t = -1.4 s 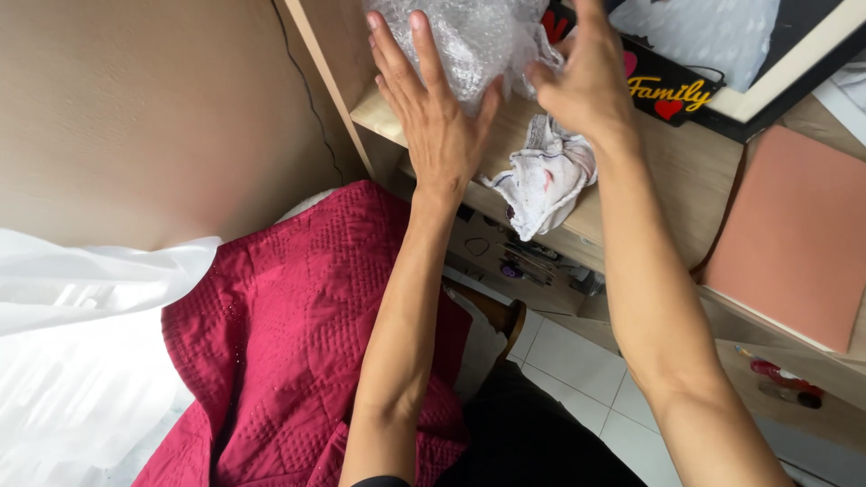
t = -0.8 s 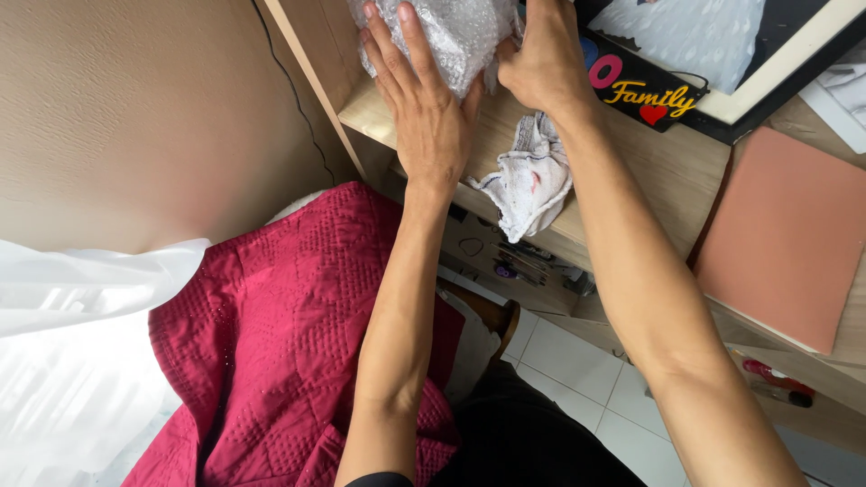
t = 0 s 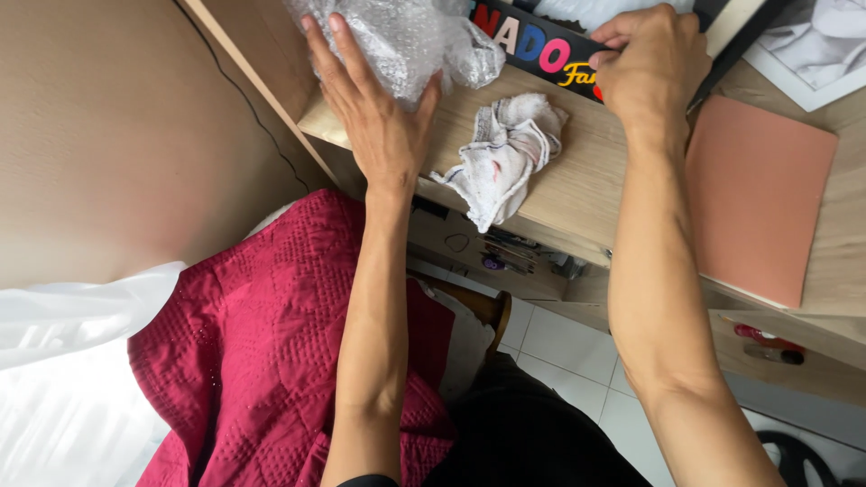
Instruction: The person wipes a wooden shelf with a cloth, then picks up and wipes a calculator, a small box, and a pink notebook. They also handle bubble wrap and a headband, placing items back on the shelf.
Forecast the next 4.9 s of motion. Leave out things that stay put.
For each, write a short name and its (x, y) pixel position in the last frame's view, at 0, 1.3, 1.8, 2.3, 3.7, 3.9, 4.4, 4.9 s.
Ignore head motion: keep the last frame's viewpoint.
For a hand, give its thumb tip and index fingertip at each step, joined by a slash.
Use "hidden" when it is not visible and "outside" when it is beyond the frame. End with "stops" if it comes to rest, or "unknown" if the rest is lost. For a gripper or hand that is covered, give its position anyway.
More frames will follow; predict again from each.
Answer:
white cleaning cloth: (503, 156) (503, 156) (537, 129) (610, 185) (604, 215) (606, 220) (483, 165) (708, 220)
bubble wrap: (403, 43) (398, 41) (386, 54) stops
colorful Family name sign: (544, 51) (559, 49) (675, 92) stops
left hand: (441, 67)/(332, 26) (448, 65)/(332, 31) (550, 162)/(537, 113) (593, 217)/(632, 178) (602, 259)/(626, 221) (578, 258)/(624, 223) (491, 199)/(500, 161) (702, 253)/(740, 216)
right hand: (603, 59)/(593, 35) (632, 41)/(629, 32) (669, 143)/(675, 126) (707, 244)/(711, 224) (755, 283)/(746, 260) (755, 286)/(744, 261) (829, 354)/(822, 342) outside

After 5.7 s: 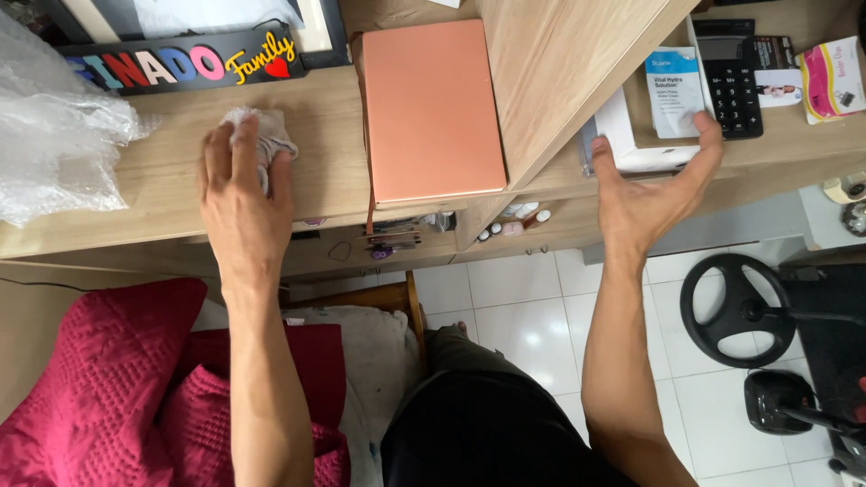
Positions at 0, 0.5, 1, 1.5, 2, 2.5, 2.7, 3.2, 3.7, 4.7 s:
white cleaning cloth: (262, 143) (250, 180) stops
open white phone box with sachet: (659, 101) (718, 107) (795, 160) (771, 331) (618, 352) (499, 240) (446, 170) (441, 69) (459, 65) (459, 61)
flat clear plastic case: (589, 149) (589, 149) (630, 135) (587, 282) (414, 116) (439, 81) (396, 87) stops
left hand: (278, 155)/(253, 121) (516, 239)/(524, 221) (606, 191)/(630, 174) (536, 335)/(552, 326) (378, 178)/(400, 160) (419, 163)/(424, 128) (346, 137)/(358, 91) (399, 33)/(385, 7) (413, 33)/(401, 6) (404, 30)/(388, 6)
right hand: (600, 141)/(698, 117) (648, 163)/(758, 154) (709, 218)/(849, 228) (700, 400)/(864, 413) (576, 435)/(709, 405) (475, 330)/(576, 288) (427, 255)/(516, 214) (392, 157)/(480, 89) (445, 193)/(468, 165) (451, 203)/(476, 161)

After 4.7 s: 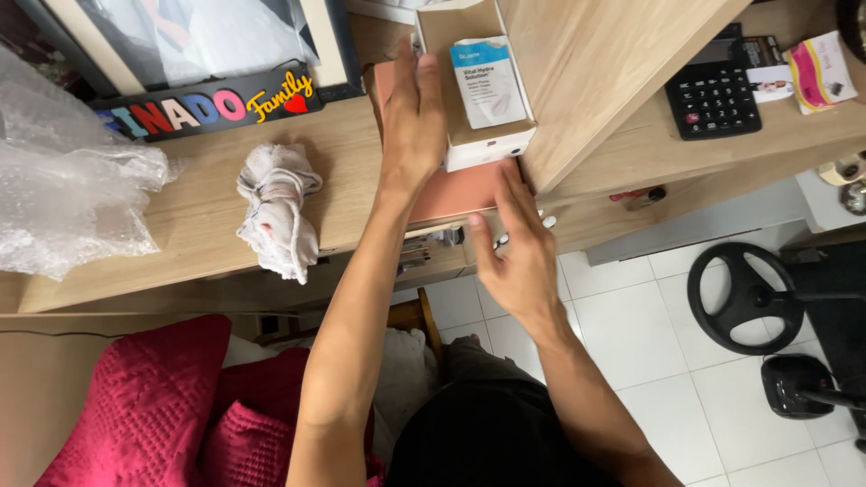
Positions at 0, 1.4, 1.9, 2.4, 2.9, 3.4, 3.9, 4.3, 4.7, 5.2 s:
white cleaning cloth: (279, 208) (243, 177) (204, 197) (210, 189) (216, 184) (232, 178) (236, 206) stops
black calculator: (712, 89) (785, 274) (332, 184) (327, 170) (332, 173) stops
small black and white box: (766, 69) (766, 69) (766, 69) (766, 69) (766, 69) (766, 69) (766, 69) (766, 69) (755, 62) (740, 82)
left hand: (423, 60)/(401, 38) (253, 209)/(226, 182) (217, 225)/(186, 189) (227, 215)/(199, 186) (274, 197)/(235, 174) (282, 196)/(248, 169) (482, 226)/(480, 212) (611, 245)/(622, 231) (634, 250)/(642, 232) (626, 256)/(632, 238)
right hand: (479, 218)/(500, 175) (701, 361)/(865, 304) (347, 255)/(399, 179) (308, 234)/(355, 180) (321, 243)/(355, 194) (397, 248)/(406, 223) (737, 139)/(759, 119) (724, 96)/(786, 76) (722, 88)/(778, 72) (710, 112)/(754, 82)

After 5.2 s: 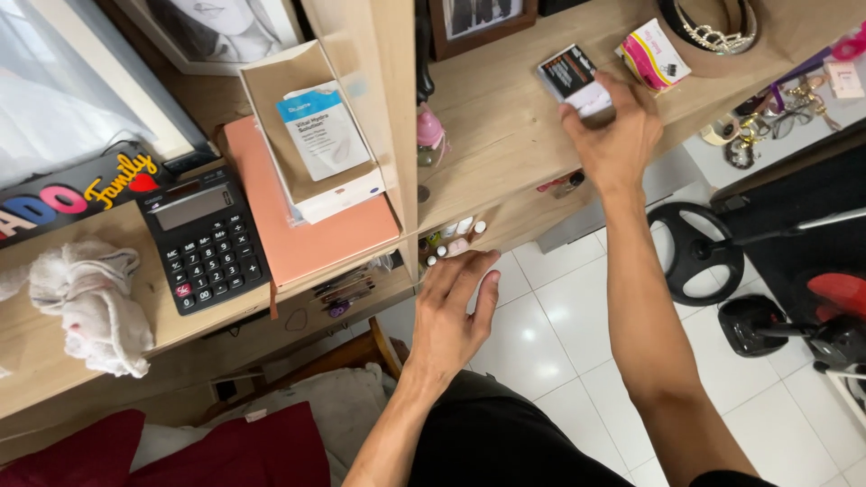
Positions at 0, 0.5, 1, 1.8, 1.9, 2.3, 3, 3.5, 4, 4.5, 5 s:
small black and white box: (576, 81) (574, 117) (536, 227) (241, 131) (247, 90) (283, 58) (272, 71) stops
pink and white binder clips box: (652, 57) (652, 57) (652, 57) (643, 54) (644, 56) (645, 66) (455, 302) (267, 157) (299, 118) (293, 123) (293, 123)
bunch of headbands with tiara: (709, 27) (709, 27) (709, 27) (709, 27) (709, 27) (709, 27) (709, 27) (709, 27) (709, 27) (709, 27) (682, 27)
left hand: (494, 275)/(496, 256) (502, 268)/(507, 249) (526, 213)/(505, 184) (211, 119)/(201, 89) (215, 76)/(205, 52) (273, 45)/(245, 31) (312, 366)/(310, 247) (278, 201)/(227, 142) (305, 153)/(234, 85) (248, 175)/(182, 120) (383, 299)/(371, 274)
right hand: (567, 110)/(597, 76) (563, 141)/(603, 114) (541, 263)/(579, 223) (622, 82)/(652, 67) (625, 80)/(651, 73) (636, 93)/(665, 77) (475, 330)/(482, 290) (359, 249)/(368, 205) (618, 114)/(632, 101) (644, 73)/(707, 23) (645, 78)/(680, 74)

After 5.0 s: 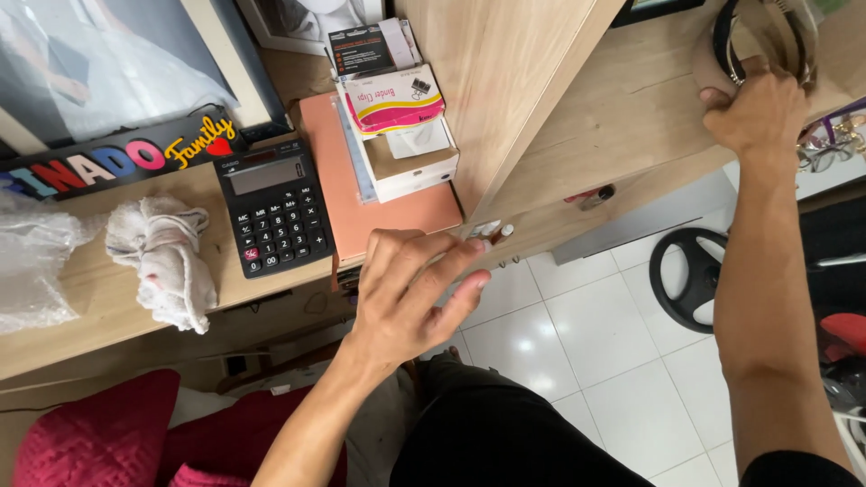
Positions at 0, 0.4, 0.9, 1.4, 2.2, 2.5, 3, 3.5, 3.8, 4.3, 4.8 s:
white cleaning cloth: (161, 258) (161, 258) (161, 258) (148, 236) outside outside outside (41, 334) (49, 336) (28, 377) (51, 388)
bunch of headbands with tiara: (758, 47) (750, 75) (663, 298) (411, 398) (138, 279) (151, 256) (105, 273) (140, 248) (147, 249) (133, 264) (137, 253)
left hand: (486, 273)/(478, 247) (389, 183)/(375, 155) (378, 145)/(345, 83) (199, 252)/(153, 221) outside outside outside (40, 353)/outside (48, 356)/(5, 344) (26, 398)/outside (48, 406)/(3, 403)
right hand: (709, 95)/(745, 94) (710, 129)/(746, 113) (720, 394)/(727, 355) (510, 465)/(499, 442) (219, 234)/(189, 252) (209, 203)/(186, 223) (214, 228)/(139, 260) (223, 233)/(188, 253) (231, 225)/(191, 253) (230, 266)/(181, 285) (246, 240)/(193, 266)

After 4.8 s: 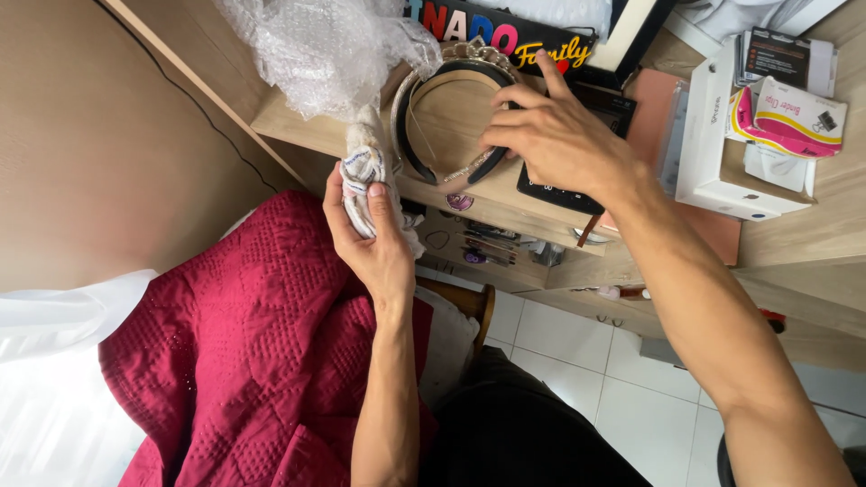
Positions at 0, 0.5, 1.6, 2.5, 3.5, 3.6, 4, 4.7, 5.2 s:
white cleaning cloth: (367, 179) (395, 169) (488, 301) (601, 383) (560, 327) (547, 319) (540, 306) (560, 344) (606, 335)
bunch of headbands with tiara: (453, 116) (460, 118) (466, 140) (466, 140) hidden hidden hidden hidden hidden
left hand: (376, 191)/(340, 168) (401, 186)/(369, 159) (452, 322)/(431, 281) (562, 370)/(572, 333) (531, 292)/(567, 299) (518, 292)/(554, 292) (527, 289)/(539, 284) (552, 330)/(568, 328) (585, 324)/(606, 321)
right hand: (531, 158)/(481, 153) (549, 137)/(491, 130) (591, 354)/(584, 333) (687, 403)/(680, 382) (594, 340)/(598, 328) (575, 336)/(580, 324) (556, 332)/(563, 320) (574, 345)/(586, 324) (587, 328)/(615, 305)

